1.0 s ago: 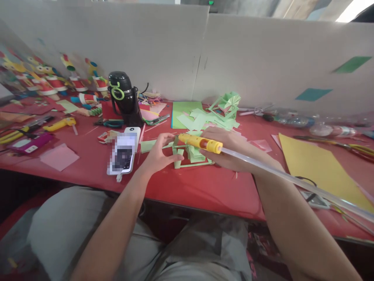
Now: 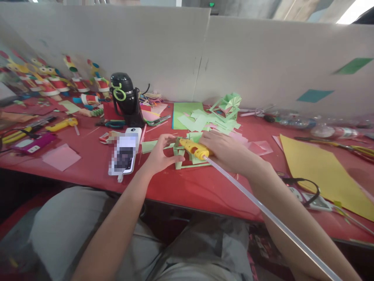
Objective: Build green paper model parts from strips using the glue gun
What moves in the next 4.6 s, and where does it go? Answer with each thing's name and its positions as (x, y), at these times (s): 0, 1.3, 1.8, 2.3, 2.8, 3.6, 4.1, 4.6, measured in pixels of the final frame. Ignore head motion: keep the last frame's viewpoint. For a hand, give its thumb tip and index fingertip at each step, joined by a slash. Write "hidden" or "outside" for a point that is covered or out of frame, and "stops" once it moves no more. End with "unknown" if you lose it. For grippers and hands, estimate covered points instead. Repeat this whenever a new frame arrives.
yellow hot glue gun: (196, 149) (205, 143) (211, 146) (218, 149) (214, 153) (208, 160) (209, 160) (239, 145)
green paper wheel model with strip frame: (194, 158) (197, 154) (197, 153) (198, 145) (197, 145) (197, 144) (197, 145) (200, 151)
left hand: (184, 160)/(175, 139) (184, 159)/(174, 140) (182, 165)/(174, 150) (182, 167)/(183, 168) (180, 167)/(181, 172) (181, 167)/(182, 171) (181, 167)/(183, 171) (183, 166)/(184, 167)

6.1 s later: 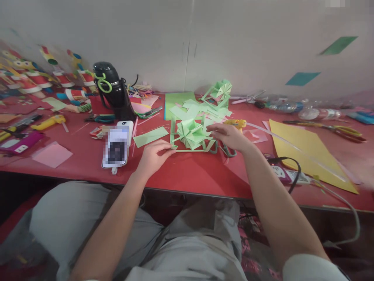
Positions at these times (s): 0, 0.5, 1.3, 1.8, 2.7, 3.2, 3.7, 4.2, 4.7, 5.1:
green paper wheel model with strip frame: (191, 135) (190, 135) (199, 136) (202, 132) (201, 132) (198, 134) stops
left hand: (176, 151)/(174, 150) (179, 152)/(177, 143) (177, 148)/(171, 131) (181, 150)/(178, 120) (180, 148)/(177, 120) (179, 146)/(177, 123) (181, 141)/(178, 129) (181, 138)/(179, 128) (182, 137)/(179, 131) (181, 134)/(177, 134)
right hand: (212, 133)/(206, 130) (201, 130)/(199, 126) (213, 134)/(212, 135) (216, 131)/(215, 132) (215, 130)/(215, 132) (213, 131)/(211, 131) stops

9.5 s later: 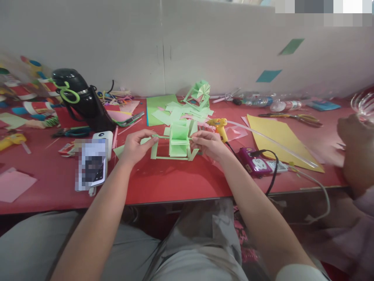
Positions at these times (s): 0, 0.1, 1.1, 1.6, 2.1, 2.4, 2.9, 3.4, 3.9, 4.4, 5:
green paper wheel model with strip frame: (178, 140) (177, 141) (173, 139) (173, 139) (173, 138) (173, 138) (173, 138) (173, 138) (172, 137) (171, 137) (185, 138)
left hand: (158, 138)/(156, 138) (158, 138)/(156, 137) (155, 136)/(153, 136) (156, 136)/(152, 137) (157, 136)/(154, 137) (157, 137)/(154, 138) (158, 137)/(154, 137) (158, 137)/(154, 138) (156, 136)/(154, 137) (154, 137)/(153, 137) (184, 134)/(187, 129)
right hand: (193, 139)/(193, 139) (193, 138)/(192, 138) (187, 141)/(188, 132) (188, 139)/(189, 132) (188, 140)/(190, 132) (188, 140)/(189, 133) (188, 139)/(189, 127) (189, 140)/(188, 126) (189, 138)/(187, 130) stops

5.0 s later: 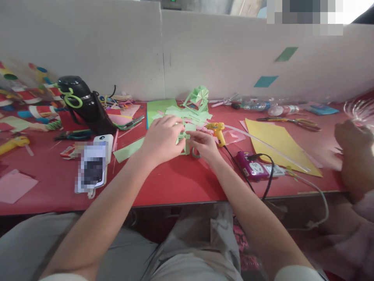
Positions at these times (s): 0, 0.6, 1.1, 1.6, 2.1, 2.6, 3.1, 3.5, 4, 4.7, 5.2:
yellow hot glue gun: (217, 129) (217, 129) (218, 129) (219, 125) (216, 134) (213, 135) (213, 134) (213, 135) (215, 135) (223, 129) (222, 132)
right hand: (186, 141)/(185, 133) (187, 141)/(189, 133) (212, 136)/(221, 134) (208, 132)/(213, 134) (208, 143)/(210, 145) (209, 145)/(215, 148) (209, 146)/(217, 150) (209, 146)/(219, 149) (212, 147)/(220, 149) (215, 133)/(219, 133) (218, 147)/(226, 145)

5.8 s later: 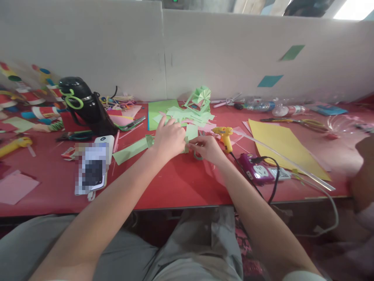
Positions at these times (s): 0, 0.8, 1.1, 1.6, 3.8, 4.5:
yellow hot glue gun: (225, 134) (225, 134) (225, 134) (225, 134) hidden (207, 121)
green paper wheel model with strip frame: (185, 146) (183, 145) (183, 145) (183, 145) (181, 148) (173, 148)
left hand: (180, 137)/(182, 138) (178, 135)/(179, 138) (178, 135)/(179, 140) (179, 136)/(179, 139) (184, 139)/(180, 140) (184, 125)/(182, 127)

